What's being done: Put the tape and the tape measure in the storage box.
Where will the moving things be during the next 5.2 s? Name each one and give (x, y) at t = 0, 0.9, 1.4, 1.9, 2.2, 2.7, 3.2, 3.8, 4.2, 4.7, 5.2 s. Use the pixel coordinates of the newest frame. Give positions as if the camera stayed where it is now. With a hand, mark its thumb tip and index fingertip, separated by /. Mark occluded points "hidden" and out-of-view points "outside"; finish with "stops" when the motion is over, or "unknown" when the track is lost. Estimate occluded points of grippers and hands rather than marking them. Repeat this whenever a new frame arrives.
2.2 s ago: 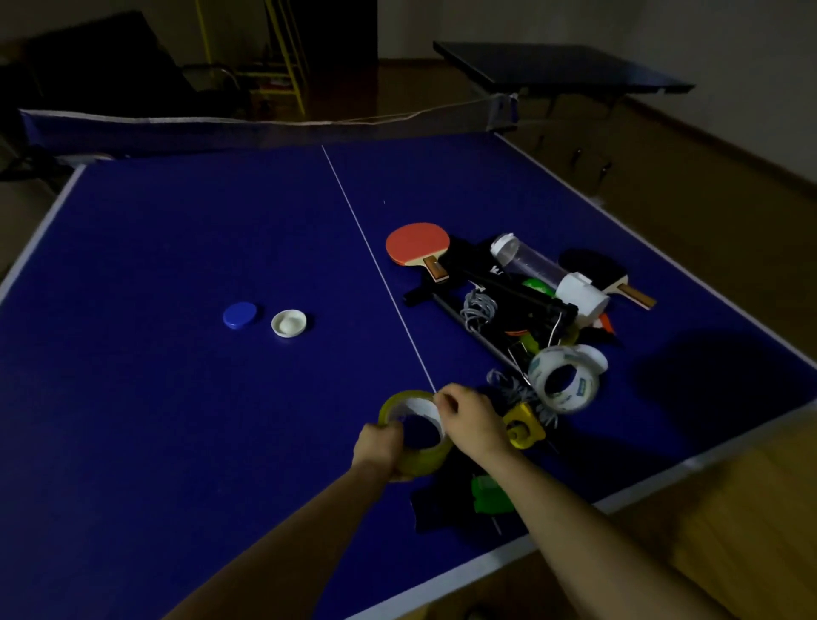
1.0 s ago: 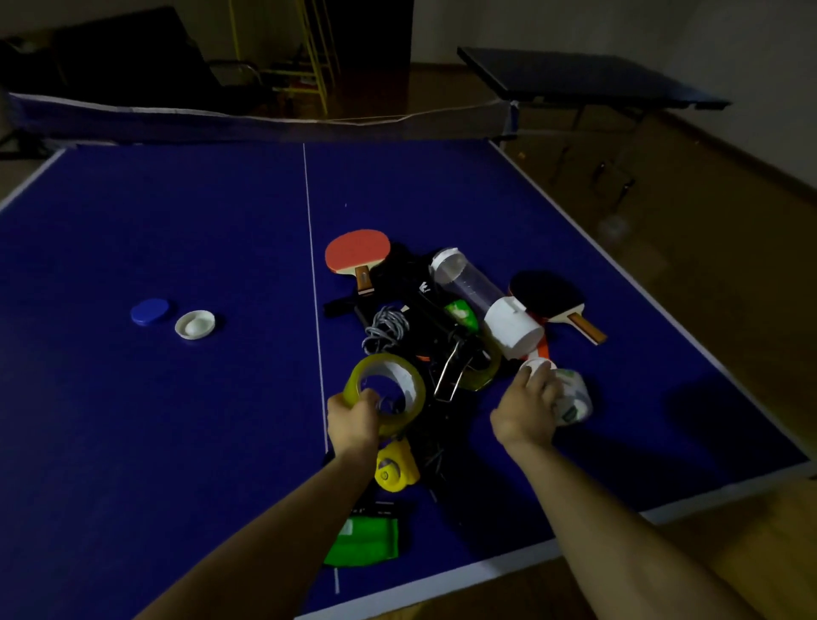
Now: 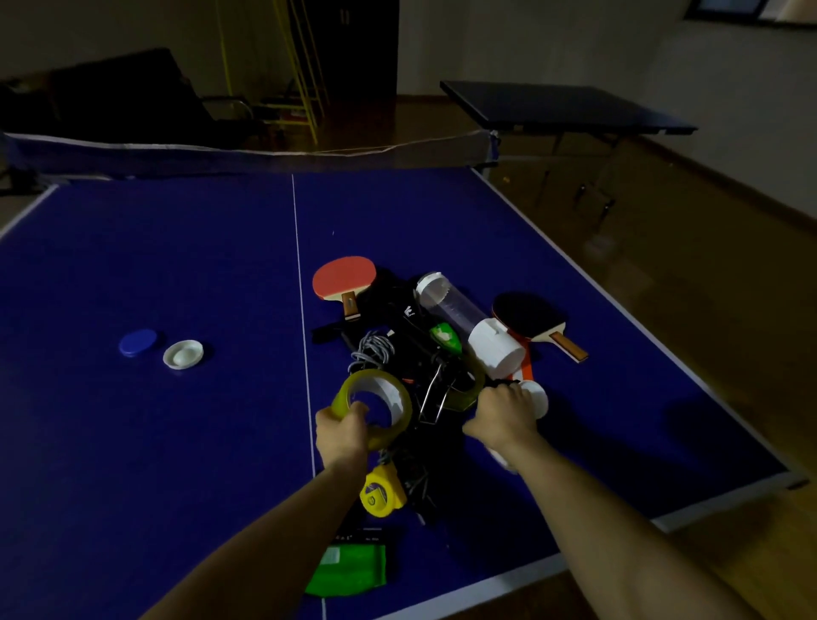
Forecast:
yellowish packing tape roll: (371, 409) (313, 423) (241, 466) (234, 459) (231, 466) (234, 468) (233, 469) (243, 478) (251, 478) (247, 467) (43, 498)
thin whitish tape roll: (506, 447) (334, 410) (259, 443) (251, 431) (238, 441) (241, 443) (242, 447) (231, 458) (235, 457) (227, 447) outside
yellow tape measure: (382, 491) (382, 491) (371, 497) (362, 488) (338, 490) (335, 485) (344, 492) (355, 500) (359, 500) (346, 486) (145, 504)
left hand: (360, 406)/(350, 409) (323, 420)/(311, 418) (245, 458)/(230, 466) (238, 453)/(212, 467) (231, 461)/(205, 475) (232, 467)/(206, 484) (228, 467)/(202, 487) (234, 478)/(207, 500) (242, 482)/(227, 495) (237, 472)/(226, 481) (24, 519)/(23, 526)
right hand: (465, 419)/(483, 416) (338, 366)/(333, 375) (369, 535)/(344, 452) (350, 513)/(335, 451) (307, 527)/(311, 460) (312, 515)/(321, 447) (312, 512)/(323, 446) (311, 506)/(329, 448) (315, 506)/(336, 453) (304, 476)/(325, 467) (92, 481)/(105, 489)

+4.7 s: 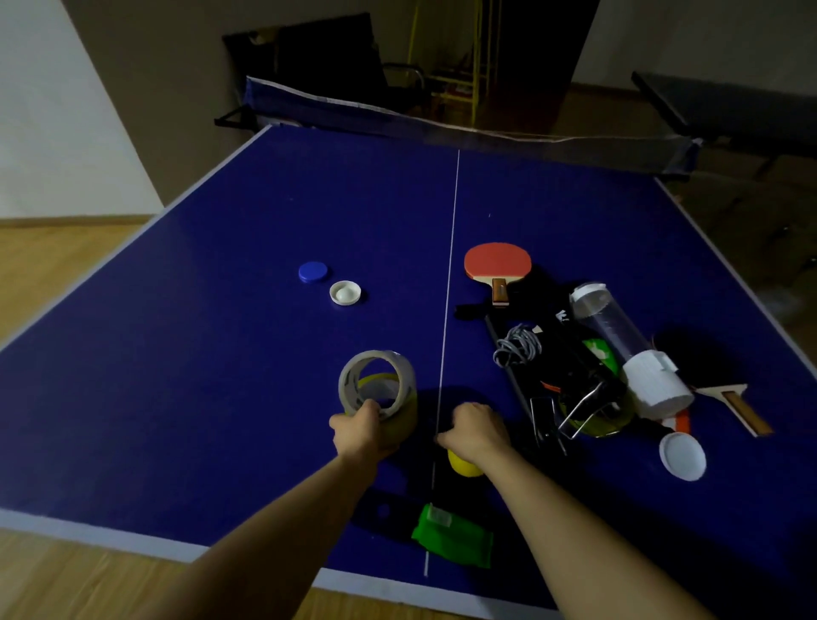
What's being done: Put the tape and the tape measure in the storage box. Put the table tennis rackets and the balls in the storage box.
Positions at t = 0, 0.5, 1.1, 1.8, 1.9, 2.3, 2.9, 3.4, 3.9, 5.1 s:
yellowish packing tape roll: (384, 408) (246, 372) outside outside outside outside outside hidden hidden hidden
thin whitish tape roll: (375, 385) (231, 355) outside outside outside outside outside outside outside hidden
yellow tape measure: (465, 460) (310, 408) outside outside outside outside outside outside outside hidden
green packet: (453, 536) (453, 536) hidden hidden hidden hidden hidden hidden hidden (458, 509)
flat black plate with a round hole: (387, 514) hidden hidden hidden hidden hidden hidden hidden hidden (398, 486)
left hand: (379, 409)/(364, 412) (235, 383)/(229, 388) outside outside outside outside outside outside outside (393, 515)/(401, 461)
right hand: (434, 436)/(452, 435) (285, 374)/(296, 384) outside outside outside outside outside outside outside (440, 493)/(442, 468)

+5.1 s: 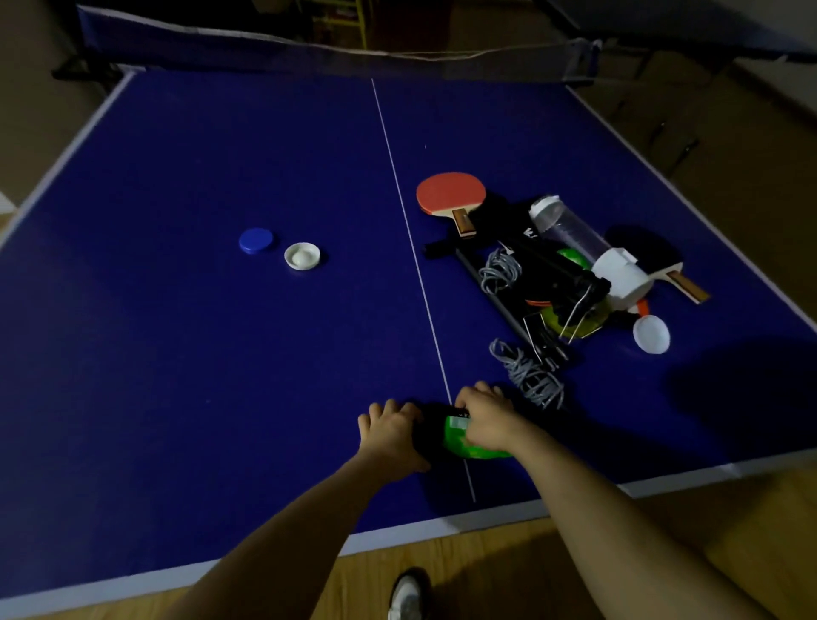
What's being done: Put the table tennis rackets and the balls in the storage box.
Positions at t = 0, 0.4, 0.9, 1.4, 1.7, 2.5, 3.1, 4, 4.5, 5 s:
green packet: (472, 436) (433, 388) (409, 331) (310, 274) (237, 254) (197, 246) (226, 259) (415, 216) (421, 205) (424, 211)
flat black plate with a round hole: (428, 432) (398, 400) (379, 301) (297, 246) (224, 231) (186, 228) (218, 239) (408, 192) (416, 186) (417, 197)
black marker pen: (457, 410) (430, 355) (429, 303) (322, 255) (254, 246) (214, 240) (242, 255) (430, 214) (435, 203) (439, 207)
small white cap: (303, 256) (303, 256) (303, 256) (303, 256) (302, 255) (264, 248) (301, 270) (475, 213) (458, 216) (460, 217)
small blue cap: (255, 239) (255, 239) (255, 239) (255, 239) (255, 239) (246, 242) (282, 263) (474, 209) hidden hidden
left hand: (427, 460)/(418, 409) (400, 423)/(384, 375) (388, 331)/(392, 322) (331, 258)/(324, 260) (259, 242)/(249, 246) (217, 238)/(206, 245) (248, 256)/(235, 260) (436, 217)/(423, 217) (444, 210)/(435, 210) (446, 215)/(440, 217)
right hand: (464, 426)/(458, 404) (427, 380)/(437, 365) (407, 318)/(404, 315) (332, 258)/(305, 259) (291, 244)/(299, 241) (242, 251)/(241, 224) (271, 268)/(280, 251) (463, 208)/(473, 204) (453, 215)/(458, 211) (453, 217)/(457, 215)

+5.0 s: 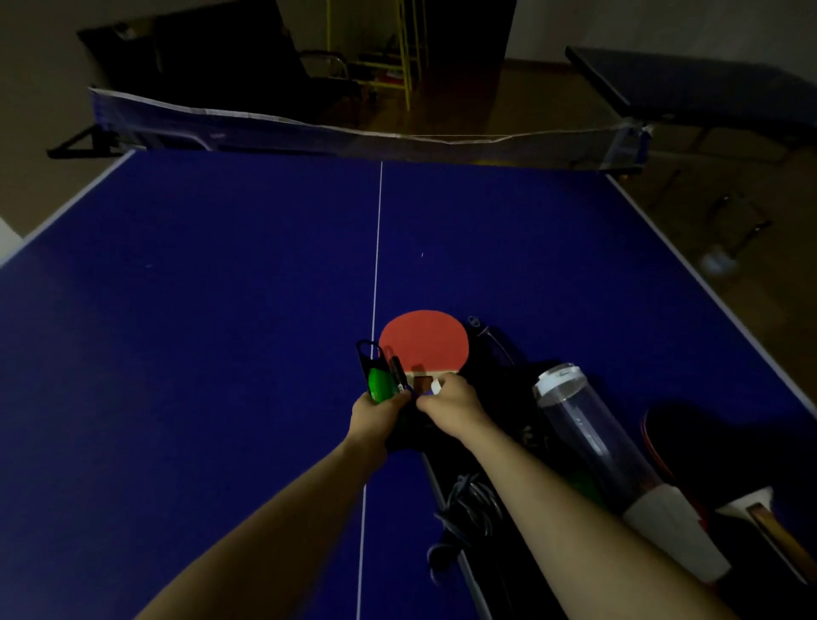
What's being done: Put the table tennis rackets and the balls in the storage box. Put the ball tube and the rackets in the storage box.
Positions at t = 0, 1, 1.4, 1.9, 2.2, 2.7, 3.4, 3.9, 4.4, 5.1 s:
green packet: (380, 387) (163, 505) outside hidden hidden outside outside outside outside outside
flat black plate with a round hole: (373, 366) (93, 508) outside hidden hidden outside outside outside outside outside
black marker pen: (402, 381) (179, 497) outside hidden hidden outside outside outside hidden hidden
small white cap: (437, 386) (256, 455) outside outside hidden outside outside outside outside hidden
small blue cap: hidden (262, 449) outside outside outside outside outside outside outside hidden
red table tennis racket: (424, 346) (174, 434) outside hidden hidden outside outside outside stops
left hand: (410, 396)/(403, 395) (196, 522)/(175, 505) outside unknown
right hand: (419, 401)/(426, 397) (197, 524)/(211, 482) outside unknown

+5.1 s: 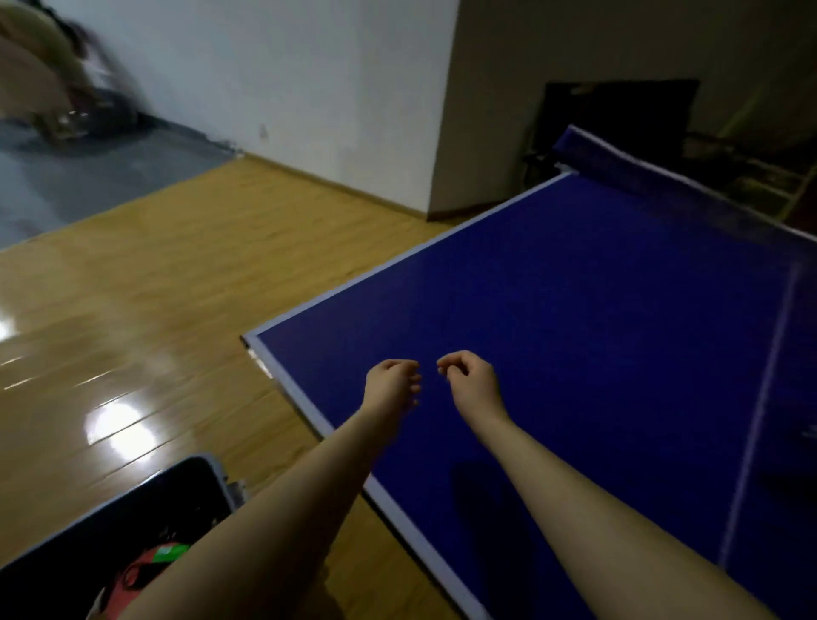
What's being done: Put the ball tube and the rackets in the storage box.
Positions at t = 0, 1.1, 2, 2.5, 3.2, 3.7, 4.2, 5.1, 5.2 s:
black table tennis racket: hidden outside outside outside outside outside outside (646, 334) (577, 318)
clear ball tube with white ends: hidden outside outside outside outside outside outside (654, 392) (583, 380)
left hand: (413, 366)/(420, 366) outside outside outside outside outside outside (679, 378)/(587, 341) (607, 369)/(519, 337)
right hand: (451, 363)/(436, 362) outside outside outside outside outside outside (688, 380)/(699, 390) (614, 362)/(622, 370)

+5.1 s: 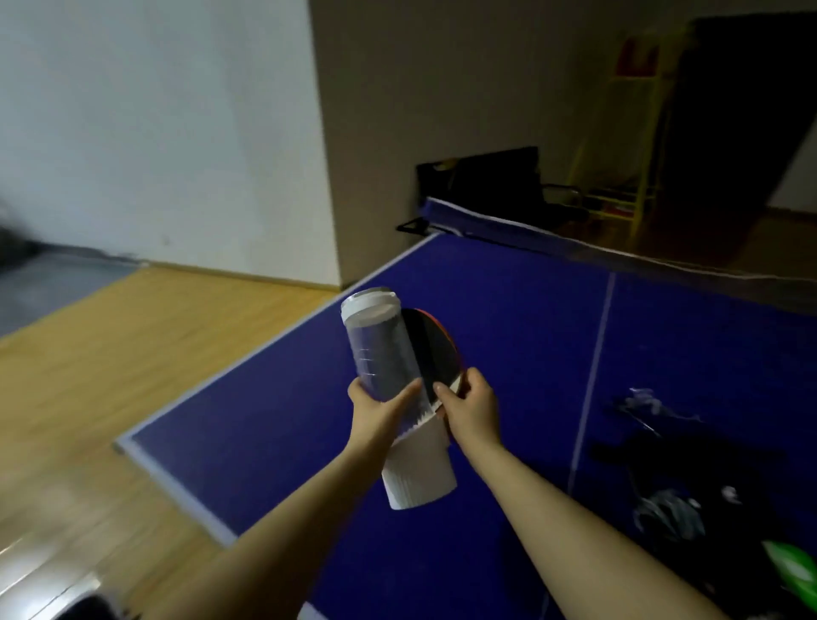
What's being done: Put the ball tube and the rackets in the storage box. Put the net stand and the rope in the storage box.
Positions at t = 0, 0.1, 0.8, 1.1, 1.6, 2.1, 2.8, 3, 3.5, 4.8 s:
black table tennis racket: (429, 354) (375, 355) (56, 471) outside outside outside outside outside outside outside
clear ball tube with white ends: (397, 396) (348, 401) (50, 530) outside outside outside outside outside stops
left hand: (420, 381)/(372, 371) (372, 388)/(321, 381) (70, 501)/(6, 538) outside outside outside outside outside outside outside
right hand: (438, 382)/(446, 387) (388, 382)/(395, 386) (94, 484)/(100, 485) outside outside outside outside outside outside (31, 583)/(12, 595)

